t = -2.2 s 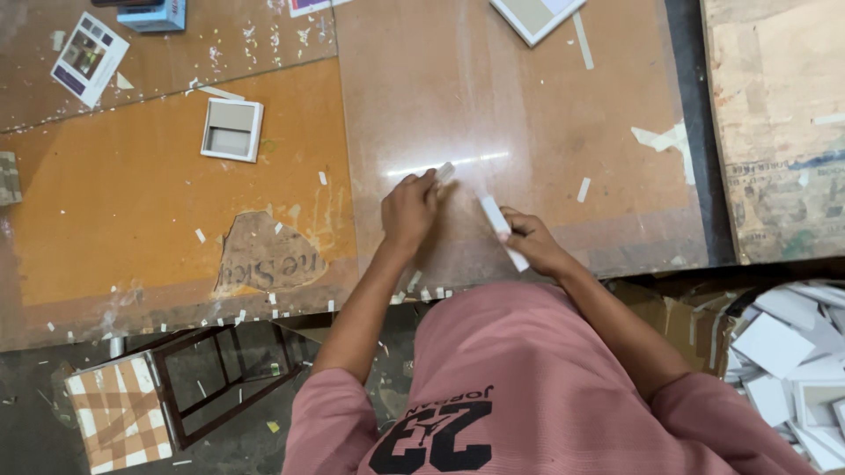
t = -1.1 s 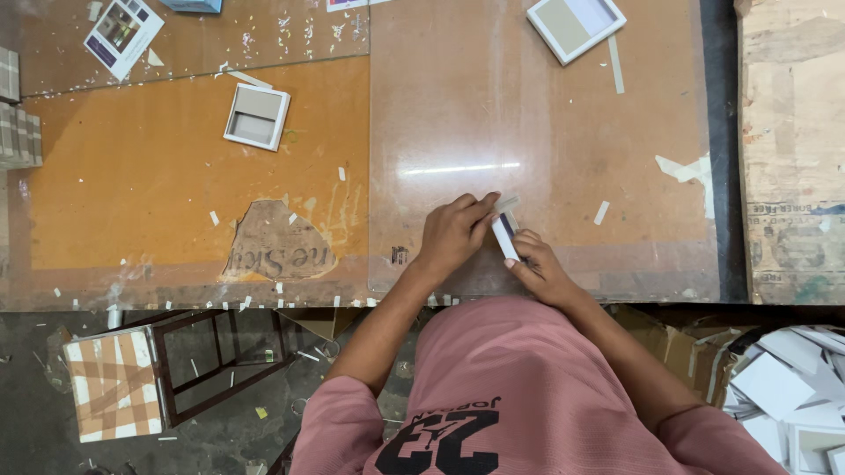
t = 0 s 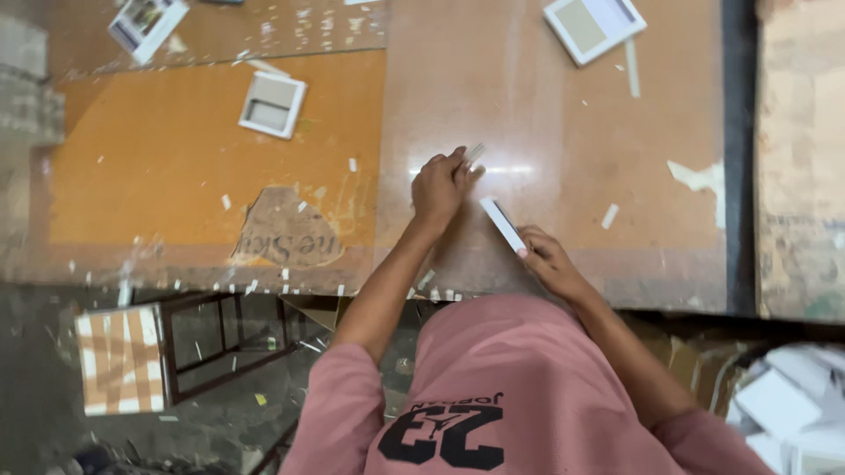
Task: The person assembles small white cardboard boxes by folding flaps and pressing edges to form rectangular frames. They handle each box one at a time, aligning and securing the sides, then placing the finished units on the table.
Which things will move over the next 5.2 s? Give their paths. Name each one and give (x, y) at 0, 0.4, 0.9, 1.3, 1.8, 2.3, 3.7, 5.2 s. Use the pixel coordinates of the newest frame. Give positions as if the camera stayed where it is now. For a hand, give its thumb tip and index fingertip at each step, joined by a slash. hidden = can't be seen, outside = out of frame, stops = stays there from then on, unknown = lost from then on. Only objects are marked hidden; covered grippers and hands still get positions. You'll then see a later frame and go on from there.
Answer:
flat folding stick: (466, 162) (507, 222) (508, 238) (481, 210) (481, 215) (472, 216) (423, 181) (475, 180)
small white cardboard box: (502, 227) (537, 212) (508, 226) (510, 234) (512, 240) (506, 233) (498, 218) (505, 221)
left hand: (476, 173)/(469, 162) (516, 224)/(516, 216) (510, 243)/(512, 226) (490, 210)/(492, 189) (500, 217)/(501, 209) (480, 209)/(482, 195) (435, 182)/(436, 175) (492, 184)/(499, 174)
right hand: (518, 253)/(527, 259) (520, 255)/(518, 232) (513, 262)/(515, 255) (507, 260)/(508, 249) (511, 262)/(511, 248) (506, 258)/(505, 243) (507, 250)/(513, 243) (499, 264)/(540, 203)

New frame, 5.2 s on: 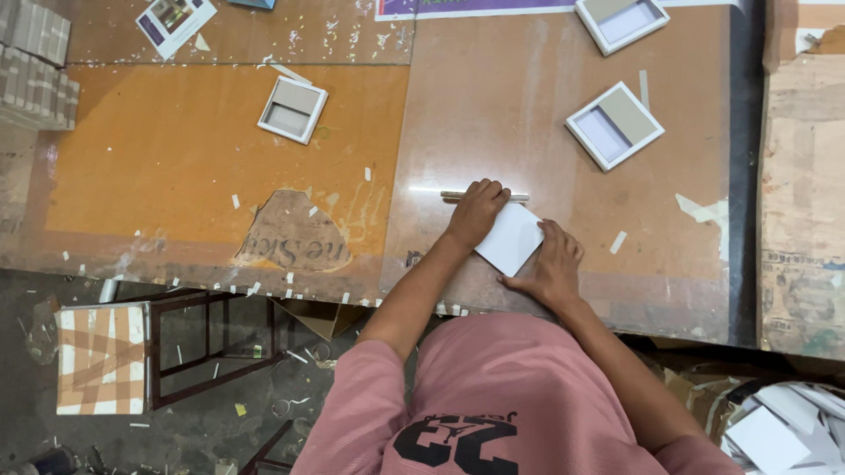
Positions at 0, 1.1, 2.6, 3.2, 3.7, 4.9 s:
flat folding stick: (483, 198) (492, 264) (491, 270) (375, 162) (432, 133) (418, 240)
small white cardboard box: (510, 239) (497, 231) (487, 229) (540, 253) hidden hidden
left hand: (500, 203)/(506, 194) (513, 277)/(516, 274) (507, 267)/(511, 265) (382, 123)/(321, 102) (448, 114)/(452, 96) (430, 237)/(413, 222)
right hand: (502, 281)/(545, 223) (508, 278)/(546, 216) (506, 269)/(532, 215) (536, 293)/(587, 253) (704, 359)/(766, 369) (575, 259)/(598, 231)

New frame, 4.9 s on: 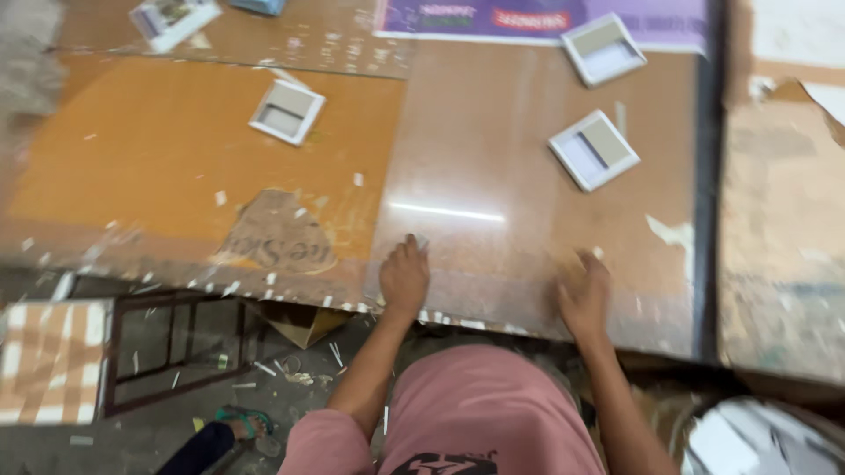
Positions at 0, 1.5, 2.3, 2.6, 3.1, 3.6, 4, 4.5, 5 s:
flat folding stick: (412, 255) (477, 238) (484, 258) (448, 238) (467, 240) (460, 230) (497, 268) (476, 235) (474, 254)
small white cardboard box: (593, 150) (495, 258) (493, 257) (478, 258) (492, 268) (488, 259) (490, 264) (494, 274) (498, 280)
left hand: (424, 252)/(409, 237) (467, 246)/(489, 223) (478, 260)/(490, 241) (468, 241)/(462, 234) (472, 247)/(477, 219) (467, 238)/(467, 227) (492, 269)/(497, 255) (480, 239)/(480, 220) (480, 258)/(485, 246)
right hand: (563, 279)/(585, 253) (503, 265)/(495, 258) (498, 295)/(492, 269) (494, 289)/(489, 274) (510, 285)/(492, 251) (499, 288)/(491, 255) (477, 306)/(485, 261) (500, 316)/(484, 257) (505, 297)/(489, 258)

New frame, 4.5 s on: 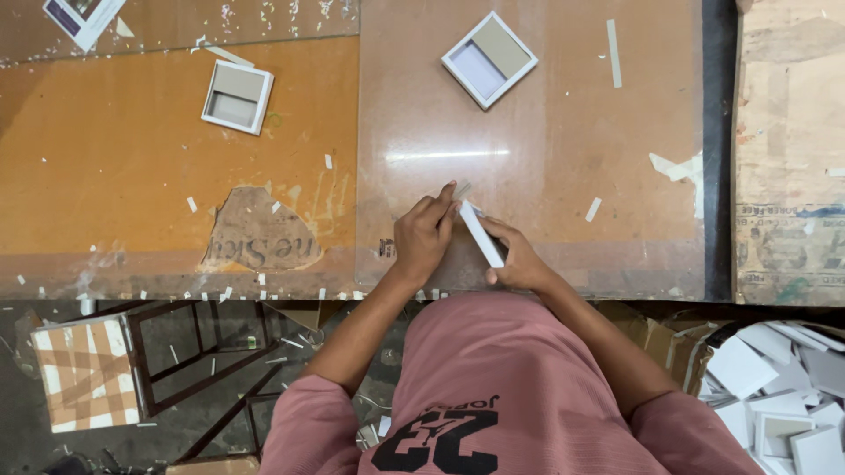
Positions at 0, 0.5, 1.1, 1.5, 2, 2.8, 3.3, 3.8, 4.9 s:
flat folding stick: (453, 198) (455, 218) (488, 234) (428, 161) (470, 235) (466, 237) (435, 201) (490, 244) (449, 188)
small white cardboard box: (481, 235) (487, 240) (472, 211) (465, 209) (471, 214) (479, 194) (474, 214) (470, 214) (482, 196)
left hand: (459, 202)/(456, 180) (462, 222)/(466, 208) (487, 240)/(494, 218) (431, 167)/(429, 147) (467, 225)/(468, 219) (476, 241)/(477, 220) (437, 207)/(436, 186) (475, 250)/(492, 222) (465, 184)/(472, 172)
right hand: (489, 283)/(469, 216) (494, 259)/(475, 216) (486, 244)/(481, 233) (484, 242)/(474, 216) (491, 234)/(479, 216) (489, 235)/(492, 215) (495, 234)/(480, 217) (485, 243)/(474, 226) (494, 231)/(496, 157)

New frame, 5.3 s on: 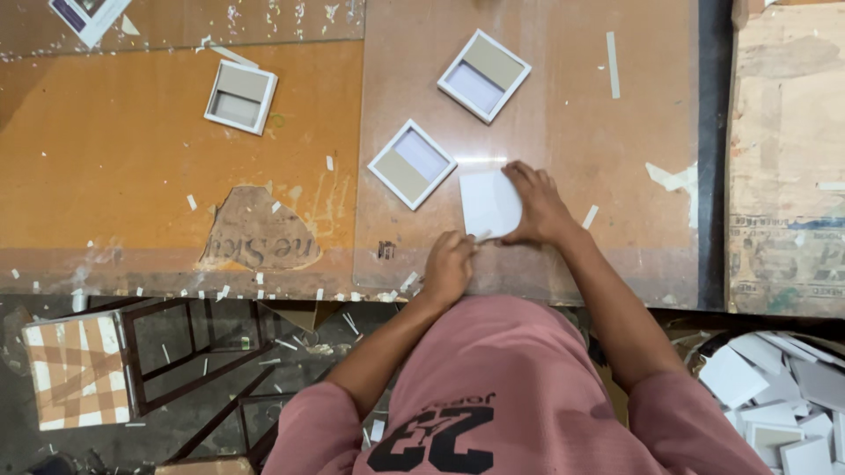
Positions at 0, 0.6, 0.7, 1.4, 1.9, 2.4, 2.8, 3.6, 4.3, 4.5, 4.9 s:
flat folding stick: (462, 244) (488, 196) (487, 209) (441, 258) (443, 256) (406, 259) (412, 264) (432, 211) (431, 197) (423, 197) (470, 238)
small white cardboard box: (491, 203) (489, 216) (486, 216) (480, 226) (477, 217) (827, 340) hidden hidden hidden hidden hidden
small white cardboard box: (412, 164) (412, 164) (412, 164) (412, 164) (412, 164) (412, 164) (412, 164) (470, 234) (476, 234) (464, 227) (474, 224)
left hand: (470, 242)/(475, 231) (496, 198)/(500, 186) (505, 203)/(511, 194) (459, 258)/(469, 247) (460, 271)/(473, 261) (425, 271)/(437, 253) (431, 275)/(440, 254) (427, 224)/(433, 195) (433, 207)/(442, 186) (425, 205)/(431, 181) (470, 243)/(473, 222)
right hand: (504, 244)/(506, 168) (497, 259)/(528, 175) (496, 259)/(532, 176) (503, 267)/(504, 199) (500, 264)/(507, 197) (748, 327)/outside (473, 208)/(493, 162) (481, 263)/(476, 231) (481, 271)/(476, 243) (473, 279)/(470, 250) (474, 271)/(470, 242)

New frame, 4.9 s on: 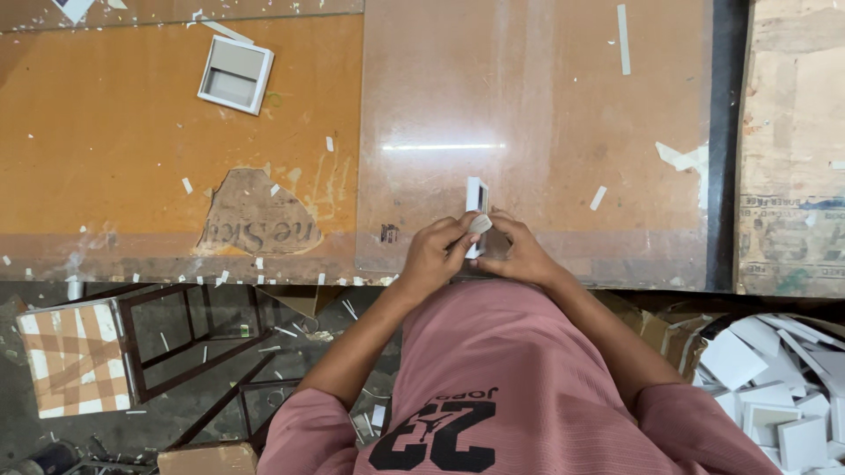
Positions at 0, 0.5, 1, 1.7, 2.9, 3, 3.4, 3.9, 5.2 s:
flat folding stick: (473, 231) (470, 222) (477, 208) (425, 141) (530, 227) (526, 222) (468, 182) (528, 214) (443, 158)
small white cardboard box: (477, 216) (476, 209) (485, 197) (472, 192) (491, 199) (487, 201) (503, 209) (489, 208) (484, 214)
left hand: (473, 236)/(475, 214) (467, 223)/(484, 204) (468, 213)/(483, 192) (437, 157)/(436, 136) (530, 235)/(534, 212) (528, 228)/(530, 209) (473, 190)/(472, 166) (511, 218)/(521, 189) (435, 168)/(446, 145)
right hand: (476, 264)/(472, 235) (487, 243)/(481, 225) (492, 241)/(486, 216) (492, 230)/(482, 209) (537, 196)/(499, 205) (539, 197)/(499, 205) (541, 197)/(498, 207) (522, 202)/(497, 215) (507, 204)/(515, 189)

